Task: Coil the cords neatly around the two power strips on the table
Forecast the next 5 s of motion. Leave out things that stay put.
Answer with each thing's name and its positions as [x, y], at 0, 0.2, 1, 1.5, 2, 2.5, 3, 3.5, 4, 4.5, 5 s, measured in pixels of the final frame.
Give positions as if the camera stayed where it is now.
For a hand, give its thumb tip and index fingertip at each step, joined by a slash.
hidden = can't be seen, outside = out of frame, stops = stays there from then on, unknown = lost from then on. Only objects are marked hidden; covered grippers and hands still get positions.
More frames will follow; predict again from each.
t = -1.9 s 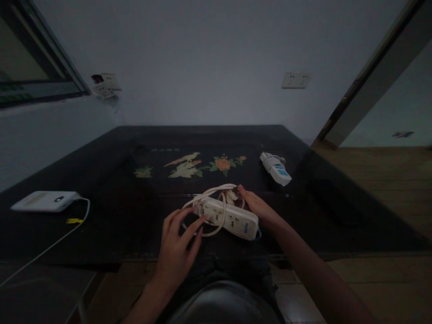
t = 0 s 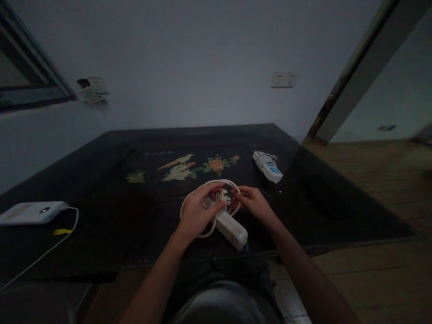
white power strip with long cord: [225, 223] [223, 222] [216, 215] [218, 214] [247, 195] [244, 198] [241, 204] [242, 197] [247, 193] [246, 198] [270, 173]
left hand: [225, 201]/[225, 185] [223, 199]/[225, 186] [153, 136]/[153, 138] [88, 150]/[76, 152] unknown
right hand: [232, 195]/[230, 193] [233, 193]/[234, 198] [229, 232]/[217, 216] [232, 228]/[227, 210] [263, 199]/[259, 191] [263, 201]/[256, 194] [257, 208]/[252, 199] [261, 203]/[255, 193] [264, 202]/[260, 190] [264, 206]/[258, 195] [287, 195]/[285, 179]

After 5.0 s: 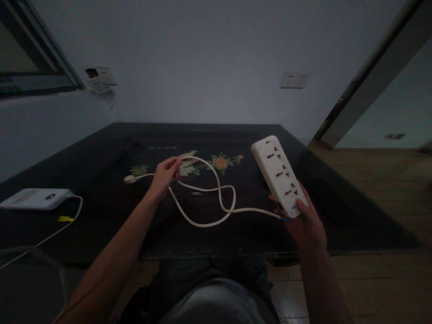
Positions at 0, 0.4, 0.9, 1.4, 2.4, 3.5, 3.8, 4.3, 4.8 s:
white power strip with long cord: [278, 175] [272, 182] [258, 185] [258, 194] [250, 195] [263, 206] stops
left hand: [184, 160]/[186, 162] [187, 163]/[189, 167] [201, 182]/[204, 174] [218, 241]/[219, 232] [209, 239]/[214, 241] [178, 192]/[180, 193] [178, 188]/[178, 189] [221, 167]/[224, 150] [224, 107]/[221, 113]
right hand: [295, 198]/[293, 181] [289, 198]/[286, 183] [279, 195]/[274, 183] [275, 201]/[269, 191] [255, 210]/[256, 198] [322, 182]/[314, 187] [317, 189]/[305, 195] [303, 207]/[291, 213] [303, 164]/[284, 159]

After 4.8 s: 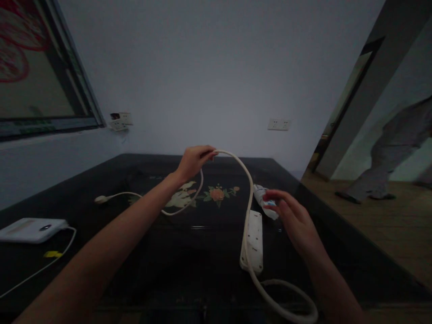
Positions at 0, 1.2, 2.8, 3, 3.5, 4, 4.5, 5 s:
white power strip with long cord: [252, 240] [246, 213] [243, 240] [241, 242] [243, 241] [241, 225] [245, 234] [237, 234]
left hand: [217, 153]/[215, 156] [160, 38]/[154, 47] [197, 190]/[197, 185] [198, 187]/[196, 186] [204, 133]/[199, 134] [201, 108]/[191, 109] [224, 128]/[220, 126] [188, 151]/[192, 146]
right hand: [278, 203]/[265, 196] [240, 202]/[235, 193] [236, 220]/[234, 212] [231, 225]/[235, 211] [231, 230]/[224, 213] [237, 224]/[228, 208] [234, 171]/[236, 156] [249, 112]/[246, 120]

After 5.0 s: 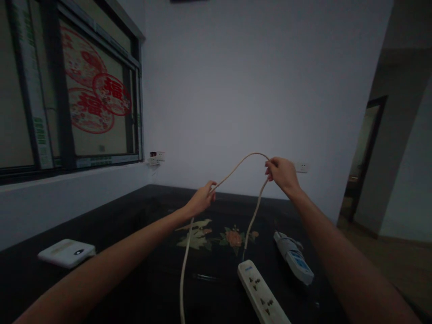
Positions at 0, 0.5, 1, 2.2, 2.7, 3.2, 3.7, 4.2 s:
white power strip with long cord: [262, 295] [274, 301] [274, 301] [271, 304] [276, 309] [277, 307] [278, 310] [279, 310]
left hand: [213, 192]/[217, 187] [150, 221]/[148, 224] [143, 156]/[142, 164] [184, 184]/[184, 183] [161, 210]/[159, 221] [175, 222]/[178, 221] [178, 231]/[177, 232] [173, 244]/[172, 246]
right hand: [268, 163]/[265, 168] [290, 177]/[289, 180] [285, 187]/[284, 190] [273, 125]/[273, 137] [296, 125]/[295, 140] [264, 156]/[264, 166] [240, 212]/[239, 218] [244, 216]/[242, 221]

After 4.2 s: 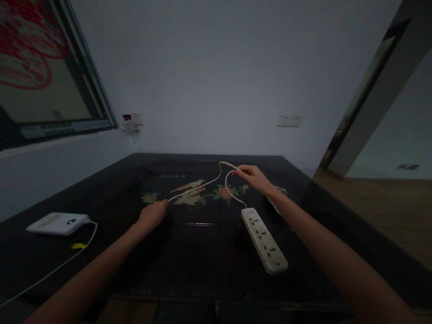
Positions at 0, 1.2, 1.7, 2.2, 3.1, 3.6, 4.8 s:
white power strip with long cord: [263, 238] [266, 239] [266, 238] [266, 241] [255, 229] [252, 230] [231, 226]
left hand: [167, 204]/[167, 205] [195, 203]/[198, 196] [238, 214]/[242, 213] unknown
right hand: [234, 171]/[232, 176] [244, 177]/[239, 181] [244, 185]/[240, 186] [251, 211]/[247, 209] [241, 235]/[233, 235] [248, 240]/[241, 239] [249, 219]/[244, 209]

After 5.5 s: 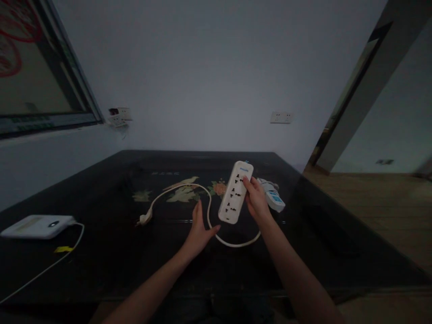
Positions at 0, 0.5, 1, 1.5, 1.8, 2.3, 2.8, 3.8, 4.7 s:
white power strip with long cord: [236, 192] [212, 203] [202, 223] [196, 206] [189, 193] [194, 194] [192, 195] [193, 190] [194, 185]
left hand: [220, 225]/[205, 201] [214, 194]/[212, 183] [199, 214]/[215, 216] [192, 199]/[207, 197] [189, 185]/[189, 179] [194, 185]/[194, 183] [198, 189]/[194, 186] [203, 193]/[203, 187] [206, 195]/[198, 186]
right hand: [242, 178]/[240, 177] [220, 184]/[218, 180] [223, 199]/[219, 188] [222, 198]/[219, 199] [219, 200]/[218, 199] [202, 215]/[201, 211] [201, 216]/[201, 215] [206, 208]/[207, 201] [214, 199]/[217, 184]

